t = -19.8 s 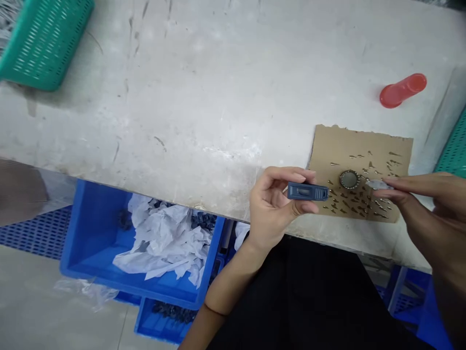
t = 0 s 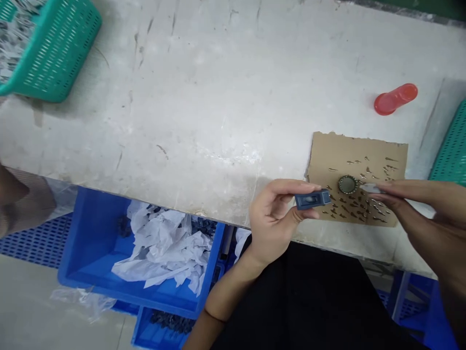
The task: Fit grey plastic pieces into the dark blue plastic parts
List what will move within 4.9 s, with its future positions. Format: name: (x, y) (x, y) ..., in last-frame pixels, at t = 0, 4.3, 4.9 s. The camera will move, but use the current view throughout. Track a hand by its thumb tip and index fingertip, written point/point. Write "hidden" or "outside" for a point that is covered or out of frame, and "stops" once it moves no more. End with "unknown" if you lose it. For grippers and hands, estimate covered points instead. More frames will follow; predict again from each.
left hand: (322, 212)/(315, 195) (206, 206)/(203, 204) (314, 227)/(314, 189)

